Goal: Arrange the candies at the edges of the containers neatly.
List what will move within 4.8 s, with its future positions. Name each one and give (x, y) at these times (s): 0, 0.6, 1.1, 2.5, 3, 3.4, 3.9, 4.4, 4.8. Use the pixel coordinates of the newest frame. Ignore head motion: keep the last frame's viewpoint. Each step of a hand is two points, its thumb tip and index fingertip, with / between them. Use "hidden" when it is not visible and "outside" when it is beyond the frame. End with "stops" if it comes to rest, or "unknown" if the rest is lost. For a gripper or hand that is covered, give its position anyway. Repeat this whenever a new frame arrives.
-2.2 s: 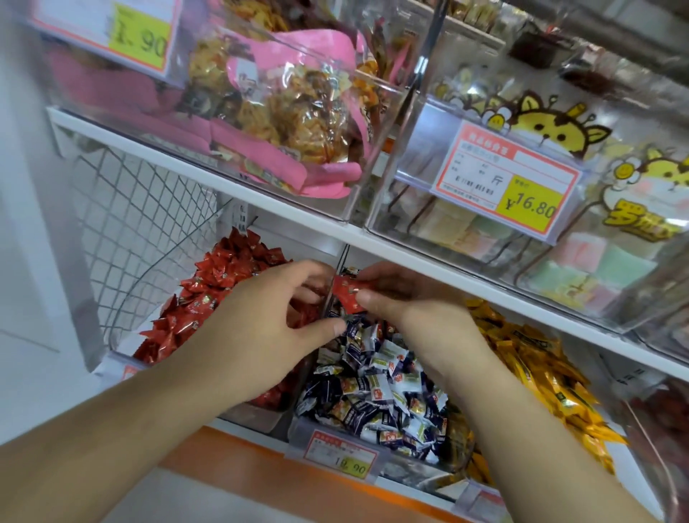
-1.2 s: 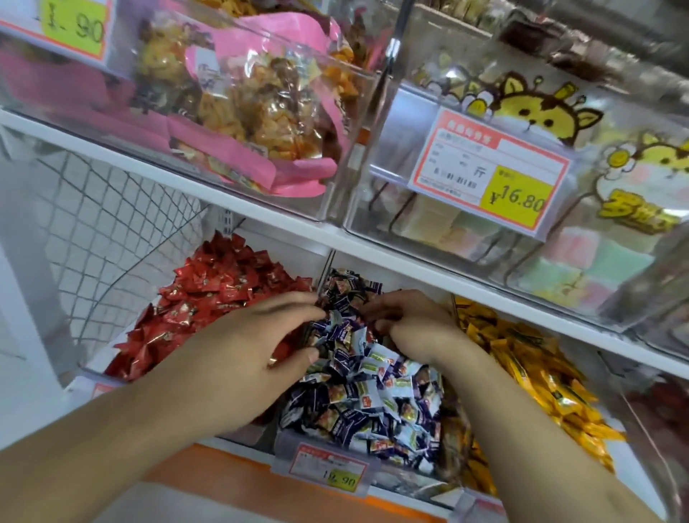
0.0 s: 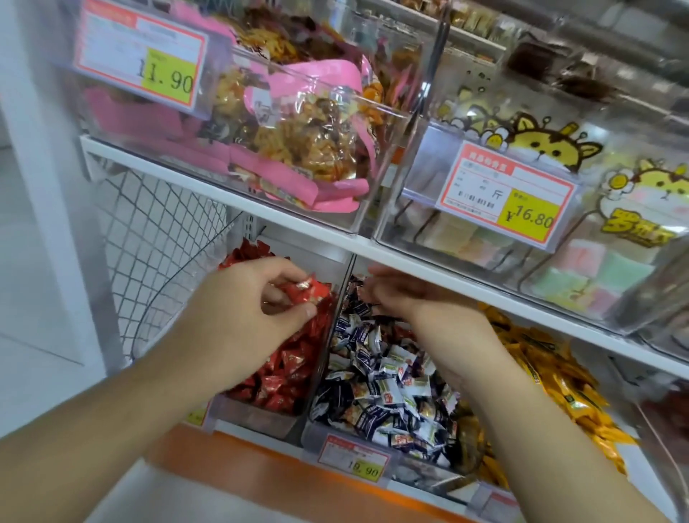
red wrapped candy: hidden (413, 336) hidden (437, 316) (441, 314) (395, 312) (305, 291) hidden hidden
left hand: (318, 310)/(316, 281) (400, 326)/(408, 297) (427, 331)/(416, 321) (426, 318)/(425, 298) (419, 313)/(419, 304) (397, 327)/(398, 313) (309, 306)/(307, 287) (379, 322)/(390, 296) (456, 307)/(455, 293)
right hand: (370, 288)/(367, 285) (456, 338)/(450, 313) (462, 364)/(463, 322) (460, 333)/(464, 301) (436, 327)/(443, 318) (398, 330)/(407, 315) (316, 344)/(323, 275) (479, 367)/(483, 314) (484, 380)/(484, 336)

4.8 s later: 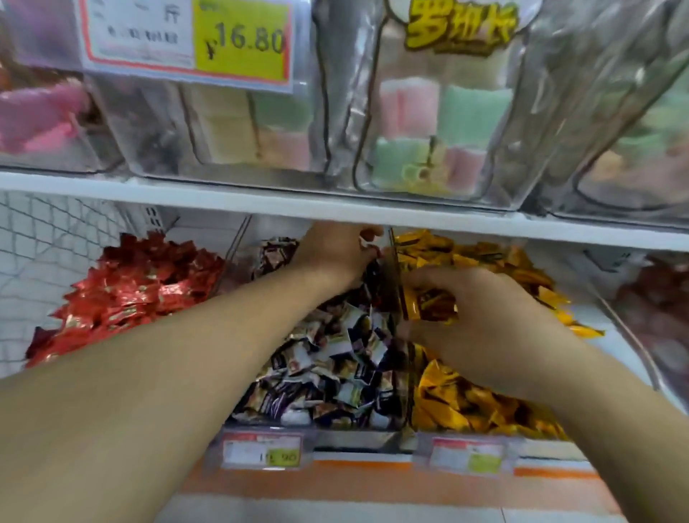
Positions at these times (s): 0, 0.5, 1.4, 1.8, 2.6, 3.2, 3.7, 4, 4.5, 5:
left hand: (378, 243)/(376, 227) (353, 246)/(357, 250) (368, 291)/(371, 274) (372, 295)/(381, 292) (159, 275)/(172, 245) (224, 340)/(220, 254) (224, 344)/(223, 265) (225, 344)/(227, 268) (224, 343)/(230, 269) (227, 343)/(233, 272)
right hand: (397, 317)/(397, 266) (395, 312)/(397, 264) (391, 322)/(393, 272) (390, 320)/(393, 267) (370, 305)/(376, 266) (261, 375)/(248, 311) (308, 283)/(308, 249) (258, 354)/(254, 299) (287, 333)/(269, 324) (303, 321)/(282, 312)

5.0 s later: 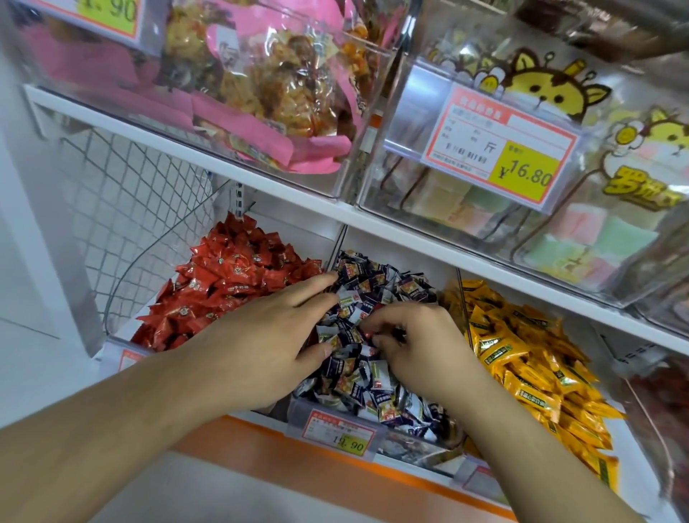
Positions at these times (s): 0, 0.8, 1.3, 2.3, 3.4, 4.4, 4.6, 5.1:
left hand: (341, 339)/(349, 281) (342, 341)/(351, 283) (341, 339)/(349, 283) (316, 312)/(334, 267) (318, 317)/(337, 277) (303, 308)/(321, 273) (317, 334)/(333, 283) (316, 335)/(332, 289)
right hand: (380, 334)/(363, 322) (372, 335)/(363, 313) (380, 329)/(372, 313) (322, 358)/(314, 324) (329, 355)/(317, 333) (333, 345)/(313, 342) (336, 342)/(322, 319) (310, 356)/(312, 344)

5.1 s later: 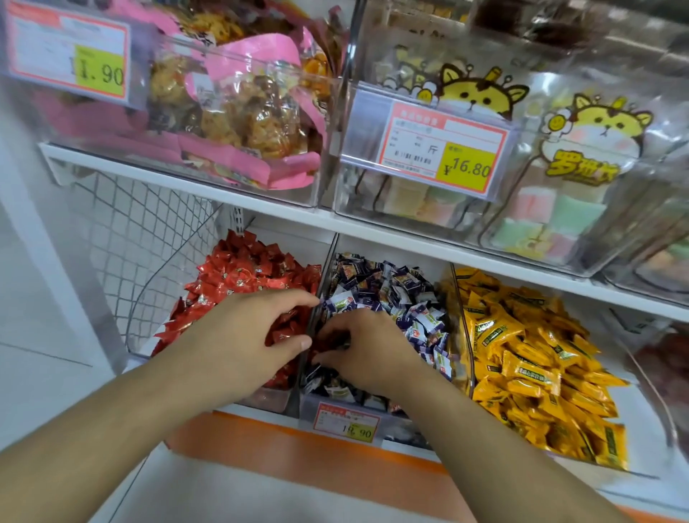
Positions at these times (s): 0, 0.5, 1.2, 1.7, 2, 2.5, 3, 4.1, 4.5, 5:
red wrapped candy: hidden hidden hidden hidden hidden (323, 348) (288, 291) hidden hidden hidden
red wrapped candy: hidden hidden hidden hidden hidden hidden hidden (338, 334) (335, 326) (331, 313)
left hand: (315, 333)/(326, 290) (310, 333)/(321, 293) (269, 293)/(270, 272) (309, 326)/(319, 287) (308, 326)/(318, 292) (307, 326)/(317, 292) (291, 294)/(292, 276) (317, 333)/(327, 289) stops
right hand: (315, 355)/(316, 343) (326, 343)/(321, 343) (345, 305)/(327, 289) (328, 357)/(321, 337) (329, 354)/(314, 347) (327, 348)/(335, 340) (342, 297)/(324, 292) (343, 334)/(336, 328) (342, 328)/(334, 336) (346, 333)/(326, 333)

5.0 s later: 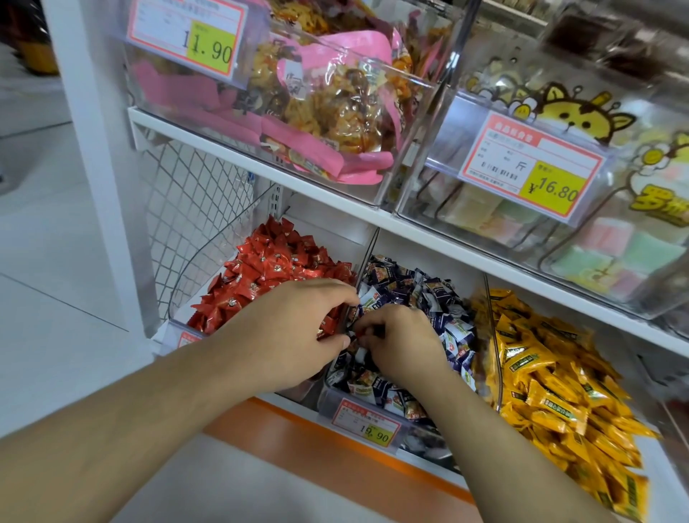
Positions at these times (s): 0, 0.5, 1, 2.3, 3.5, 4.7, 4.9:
red wrapped candy: (365, 312) (365, 296) hidden hidden hidden hidden hidden
red wrapped candy: hidden hidden hidden hidden (383, 325) (392, 299) (354, 265)
left hand: (353, 329)/(367, 287) (371, 322)/(371, 278) (347, 313)/(362, 274) (357, 326)/(368, 286) (370, 322)/(383, 270) (363, 319)/(377, 275) (310, 267)/(331, 236)
right hand: (371, 334)/(352, 331) (381, 291)/(380, 290) (379, 328)/(358, 318) (374, 327)/(382, 324) (383, 334)/(371, 312) (387, 311)/(392, 288) (350, 280)/(359, 261)

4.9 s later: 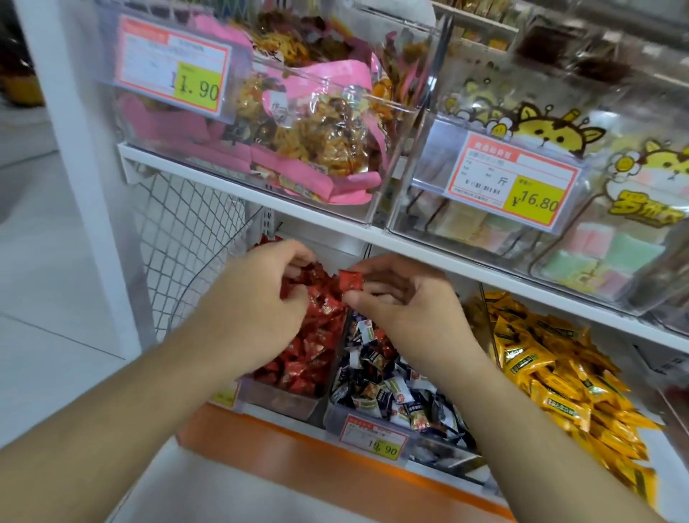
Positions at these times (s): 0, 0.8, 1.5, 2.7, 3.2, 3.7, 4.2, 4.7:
red wrapped candy: hidden (386, 347) (356, 307) hidden hidden hidden hidden hidden
red wrapped candy: hidden hidden hidden (389, 325) (328, 293) hidden hidden hidden
red wrapped candy: hidden hidden hidden (387, 352) (387, 352) (384, 354) (391, 329) (308, 294)
left hand: (306, 286)/(325, 254) (358, 338)/(369, 285) (369, 321)/(367, 289) (352, 328)/(363, 293) (332, 302)/(330, 289) (356, 332)/(370, 291) (353, 331)/(364, 299) (320, 300)/(318, 284)
right hand: (347, 297)/(355, 277) (396, 353)/(376, 339) (370, 303)/(370, 290) (406, 331)/(396, 319) (380, 307)/(375, 287) (399, 348)/(384, 339) (403, 322)/(399, 322) (396, 307)/(383, 302)

